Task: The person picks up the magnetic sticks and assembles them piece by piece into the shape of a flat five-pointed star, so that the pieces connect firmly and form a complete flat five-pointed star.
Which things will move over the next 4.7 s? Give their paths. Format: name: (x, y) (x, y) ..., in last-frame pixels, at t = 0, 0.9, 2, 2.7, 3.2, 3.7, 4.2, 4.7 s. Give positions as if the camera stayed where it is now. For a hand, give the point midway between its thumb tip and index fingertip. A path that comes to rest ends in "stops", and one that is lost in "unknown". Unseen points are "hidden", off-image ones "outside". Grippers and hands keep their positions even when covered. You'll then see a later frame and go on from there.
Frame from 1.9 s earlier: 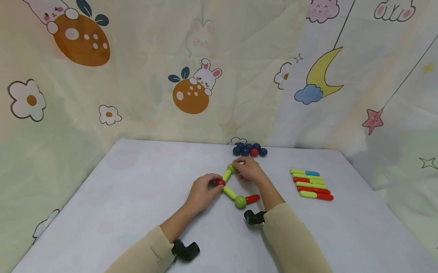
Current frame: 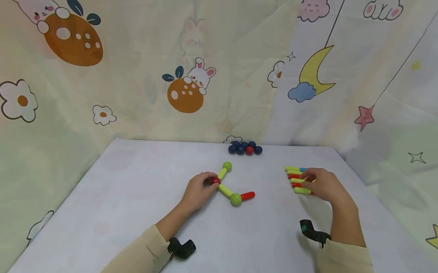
lime green magnetic stick: (302, 190) (303, 193) (287, 175) (251, 171) (238, 168) stops
right hand: (304, 184) (304, 196) (287, 175) (252, 171) (241, 169) (242, 169) (258, 154) (261, 151)

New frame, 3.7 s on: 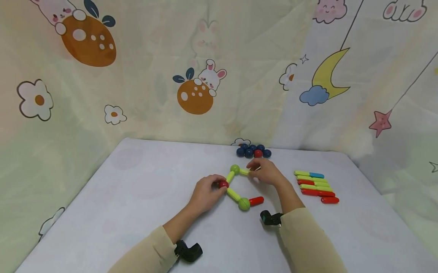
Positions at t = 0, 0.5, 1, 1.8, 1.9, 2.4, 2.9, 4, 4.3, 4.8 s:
dark blue magnetic ball: (267, 153) (267, 154) (267, 154) (268, 163) (267, 163) (262, 168) (255, 171) (251, 173) stops
red magnetic ball: (224, 185) (224, 186) (225, 189) (222, 193) stops
left hand: (227, 185) (228, 186) (227, 185) (232, 170) stops
right hand: (250, 172) (267, 158) (270, 155) (269, 163) (268, 164) (264, 168) (257, 172) (255, 172) (258, 170) (283, 166)

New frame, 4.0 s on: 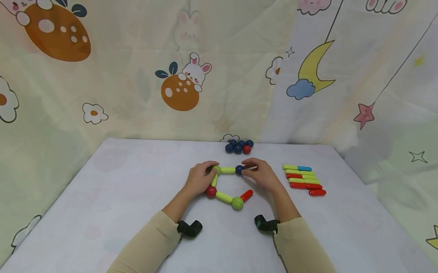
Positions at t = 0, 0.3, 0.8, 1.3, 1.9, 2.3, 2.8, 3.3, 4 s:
red magnetic stick: (318, 193) (318, 193) (318, 193) (318, 193) (317, 194) (317, 193) (317, 193) (316, 194) (294, 178)
right hand: (244, 169) (247, 167) (271, 162) (296, 171) (317, 192) (319, 195) (318, 195) (316, 195) (293, 179)

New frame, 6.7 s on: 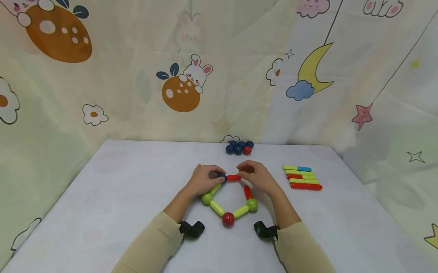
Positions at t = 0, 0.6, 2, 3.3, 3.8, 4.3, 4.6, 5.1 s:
red magnetic ball: (247, 150) (247, 150) (252, 154) (248, 170) (242, 175) (242, 175) (242, 175) (240, 172)
red magnetic ball: (228, 219) (227, 219) (227, 219) (227, 219) (227, 219) (227, 219) (227, 219) (236, 216)
right hand: (240, 171) (255, 160) (252, 153) (248, 170) (243, 175) (250, 177) (247, 189) (248, 184)

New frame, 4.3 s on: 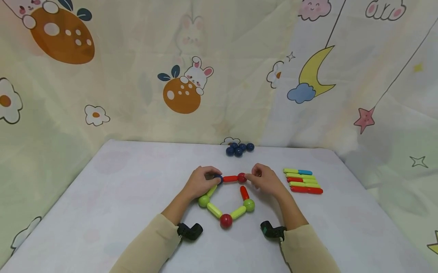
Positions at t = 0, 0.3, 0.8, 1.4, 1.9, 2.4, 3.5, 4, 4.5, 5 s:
green magnetic ball: (204, 201) (204, 201) (210, 204) (219, 208) (221, 208) (226, 212) (232, 216) (234, 216) (230, 216) (228, 216)
lime green magnetic stick: (211, 191) (211, 191) (214, 193) (218, 194) (219, 194) (221, 198) (222, 205) (223, 204) (219, 205) (216, 205)
dark blue magnetic ball: (219, 180) (219, 179) (218, 180) (218, 181) (219, 182) (218, 185) (213, 195) (213, 195) (210, 196) (207, 197)
red magnetic stick: (231, 178) (231, 178) (229, 177) (227, 176) (228, 177) (226, 178) (219, 182) (219, 182) (217, 182) (213, 184)
red magnetic ball: (242, 177) (242, 178) (240, 175) (236, 171) (237, 172) (233, 171) (223, 173) (223, 174) (220, 174) (216, 175)
red magnetic ball: (226, 221) (226, 221) (236, 219) (248, 213) (251, 211) (255, 209) (257, 203) (257, 201) (254, 202) (250, 201)
green magnetic ball: (249, 205) (249, 205) (253, 200) (255, 190) (254, 189) (253, 187) (246, 179) (247, 178) (245, 179) (241, 179)
red magnetic stick: (244, 193) (244, 193) (247, 188) (245, 181) (245, 180) (243, 178) (235, 177) (235, 176) (233, 177) (229, 177)
lime green magnetic stick: (214, 210) (214, 210) (222, 211) (234, 211) (236, 210) (240, 210) (245, 210) (246, 208) (242, 209) (240, 209)
lime green magnetic stick: (238, 212) (238, 212) (246, 209) (252, 201) (253, 199) (255, 196) (251, 191) (251, 190) (248, 190) (245, 189)
right hand: (249, 179) (247, 191) (248, 186) (246, 179) (247, 177) (246, 176) (246, 178) (247, 177) (257, 171) (283, 172)

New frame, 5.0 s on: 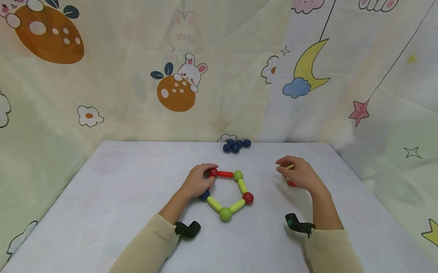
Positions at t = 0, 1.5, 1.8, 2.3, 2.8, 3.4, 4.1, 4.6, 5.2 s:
red magnetic stick: (292, 184) (296, 179) (289, 172) (259, 171) (252, 175) stops
right hand: (280, 168) (296, 184) (288, 176) (258, 175) (250, 178) (256, 176) (275, 170) (291, 168) (307, 178)

